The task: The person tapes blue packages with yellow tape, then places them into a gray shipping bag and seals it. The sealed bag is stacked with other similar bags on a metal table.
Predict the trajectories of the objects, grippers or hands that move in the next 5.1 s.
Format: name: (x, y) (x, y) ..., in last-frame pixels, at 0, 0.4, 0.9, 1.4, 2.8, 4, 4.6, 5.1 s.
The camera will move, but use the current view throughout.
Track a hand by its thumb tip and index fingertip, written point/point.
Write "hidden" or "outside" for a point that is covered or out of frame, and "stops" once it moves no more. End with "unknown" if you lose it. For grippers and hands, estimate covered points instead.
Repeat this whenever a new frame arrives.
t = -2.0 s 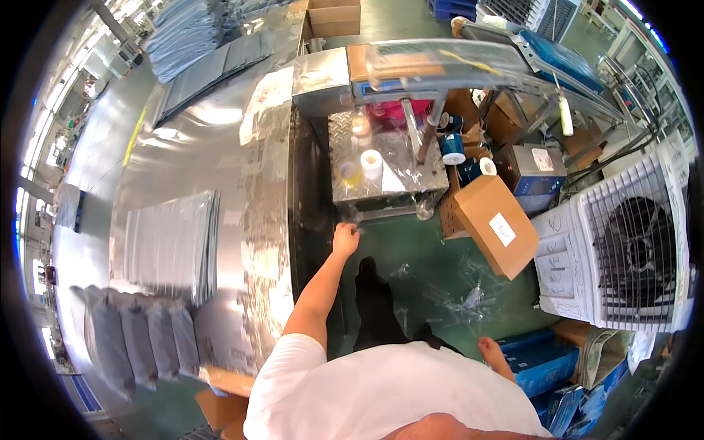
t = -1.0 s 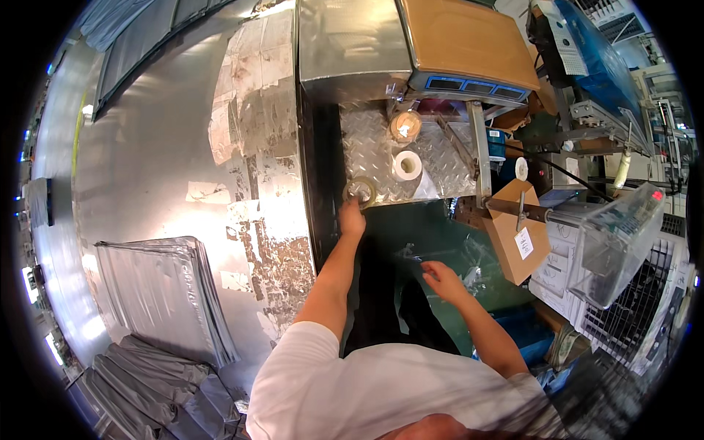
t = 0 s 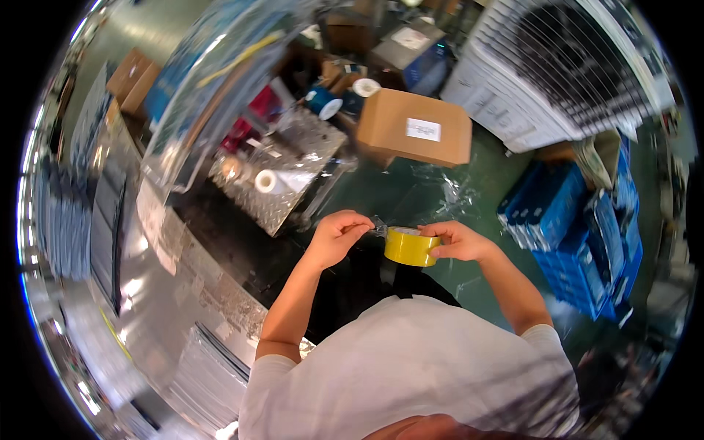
yellow tape roll: (411, 246) (541, 287) (563, 284) (582, 242) (566, 240) (541, 239) stops
left hand: (365, 228)/(369, 228) (471, 234)/(476, 232) (495, 231)/(500, 226) (560, 241)/(564, 227) (565, 245)/(562, 242) (535, 246)/(532, 245) stops
right hand: (429, 255)/(421, 246) (534, 291)/(520, 280) (554, 283)/(549, 284) (558, 238)/(555, 235) (560, 244)/(558, 246) (545, 225)/(547, 225) (543, 220)/(549, 206) (544, 218)/(547, 210)

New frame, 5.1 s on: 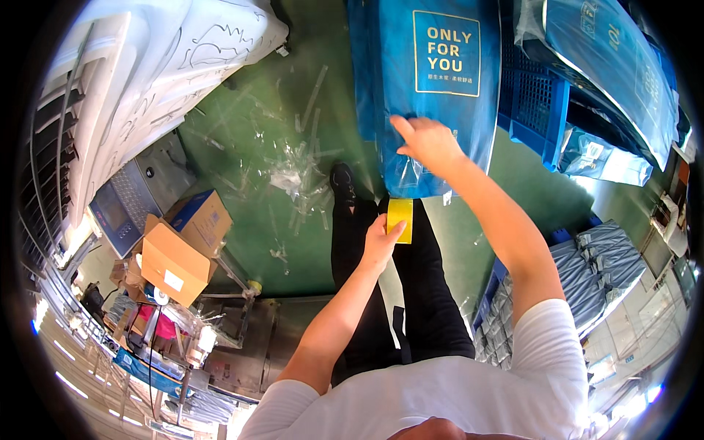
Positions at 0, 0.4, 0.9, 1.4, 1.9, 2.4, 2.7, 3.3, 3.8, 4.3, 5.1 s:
yellow tape roll: (400, 220) (398, 234) (397, 220) (396, 220) (397, 229) (416, 245) (406, 232) (407, 247) (409, 274) (413, 278) (409, 208)
left hand: (404, 222)/(403, 218) (402, 239)/(401, 234) (402, 225)/(399, 218) (401, 223)/(398, 216) (399, 240)/(399, 234) (416, 258)/(416, 250) (406, 242)/(406, 239) (407, 259)/(406, 253) (411, 286)/(405, 283) (413, 285)/(411, 278) (414, 212)/(411, 204)
right hand: (403, 149)/(397, 124) (414, 185)/(413, 170) (399, 156)/(386, 130) (399, 156)/(384, 128) (423, 240)/(416, 233) (426, 181)/(420, 161) (402, 176)/(396, 157) (415, 198)/(409, 185) (445, 250)/(445, 236) (445, 250)/(446, 247) (427, 199)/(429, 202)

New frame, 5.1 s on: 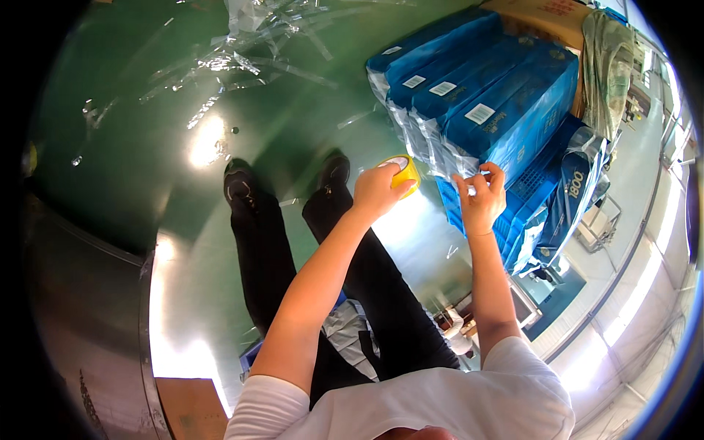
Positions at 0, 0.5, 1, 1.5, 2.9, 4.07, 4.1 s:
yellow tape roll: (400, 176) (419, 164) (420, 174) (409, 192) (438, 167) (417, 257) (415, 259)
blue printed package: (515, 113) (515, 113) (515, 113) (515, 113) (515, 113) (519, 122) (505, 125)
left hand: (414, 184)/(400, 173) (436, 173)/(424, 165) (430, 185)/(421, 177) (421, 203)/(410, 198) (454, 177)/(440, 172) (430, 183)/(421, 173) (417, 192)/(406, 182)
right hand: (460, 180)/(470, 184) (476, 173)/(483, 179) (479, 167)/(489, 173) (471, 198)/(479, 207) (500, 158)/(512, 162) (425, 290)/(431, 294) (425, 285)/(431, 290)

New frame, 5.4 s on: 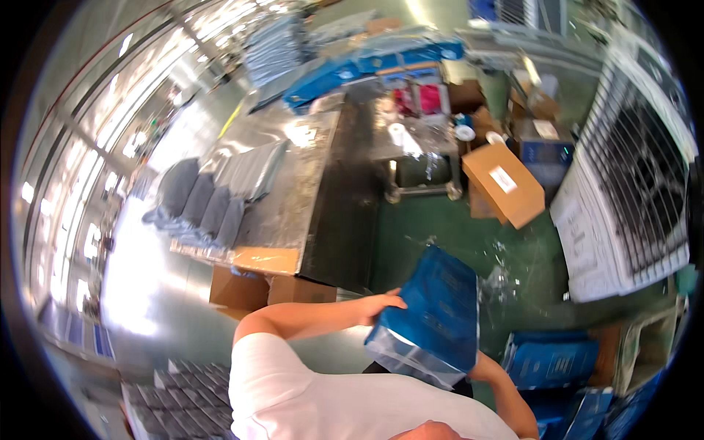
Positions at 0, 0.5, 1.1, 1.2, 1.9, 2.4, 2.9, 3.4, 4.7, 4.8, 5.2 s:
yellow tape roll: hidden (413, 293) (427, 294) (426, 310) (504, 390) (524, 385) (503, 371) (507, 355) stops
blue printed package: (431, 313) (285, 182) (258, 193) (258, 193) (258, 193) (258, 193) hidden hidden hidden hidden hidden
left hand: (410, 306)/(418, 293) (238, 214)/(250, 206) (393, 294)/(412, 266) (411, 325)/(441, 305) (487, 383)/(495, 384) (503, 393)/(521, 372) (500, 375)/(509, 366) (510, 356)/(511, 347) stops
right hand: (456, 368)/(453, 347) (426, 291)/(430, 281) (430, 304)/(432, 306) (430, 316)/(432, 319) (511, 418)/(516, 415) (519, 392)/(521, 390) (525, 375)/(524, 378) (531, 351)/(537, 351) (524, 360)/(531, 354) (529, 360)/(536, 355) (528, 351)/(540, 346)

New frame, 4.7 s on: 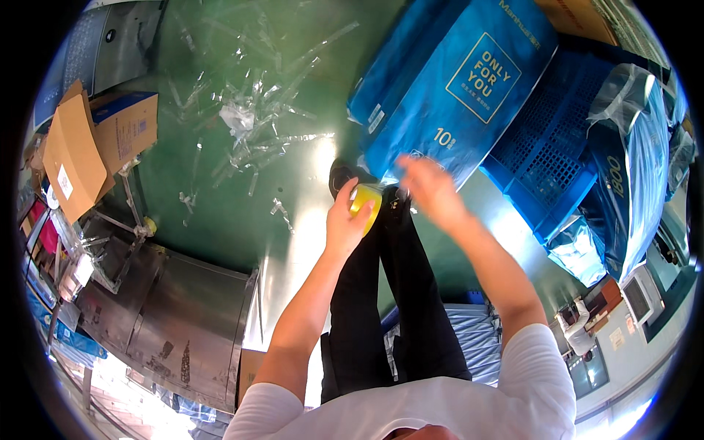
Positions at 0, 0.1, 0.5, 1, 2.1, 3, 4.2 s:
yellow tape roll: (365, 207) (368, 205) (367, 193) (367, 191) (372, 197) (357, 228) (365, 169)
left hand: (369, 204)/(355, 180) (372, 205)/(357, 181) (369, 191)/(354, 171) (370, 191)/(355, 169) (376, 198)/(372, 184) (361, 243)/(357, 220) (368, 165)/(367, 158)
right hand: (407, 181)/(402, 164) (416, 159)/(414, 138) (396, 138)/(401, 102) (404, 126)/(401, 100) (411, 120)/(421, 115) (416, 234)/(427, 235) (390, 162)/(398, 165)

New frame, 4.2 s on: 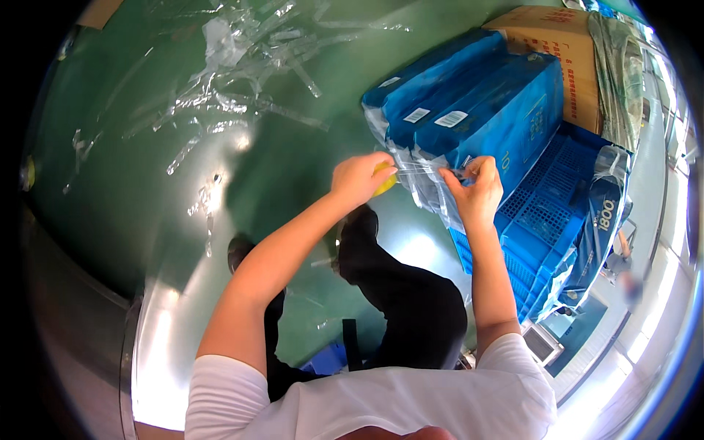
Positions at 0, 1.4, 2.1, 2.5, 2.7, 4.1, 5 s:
yellow tape roll: (382, 178) (388, 175) (425, 185) (431, 175) (431, 175) (439, 168) (440, 181)
blue printed package: (491, 124) (504, 126) (509, 137) (517, 143) stops
left hand: (393, 173)/(388, 166) (408, 159)/(402, 152) (439, 182)/(431, 169) (457, 158)/(449, 151) (456, 163)/(453, 152) (445, 177)/(441, 167) (431, 192)/(434, 178)
right hand: (448, 173)/(472, 175) (459, 145)/(484, 122) (511, 175)/(516, 177) (532, 148)/(567, 148) (479, 158)/(520, 132) (458, 210)/(458, 207) (505, 174)/(518, 161)

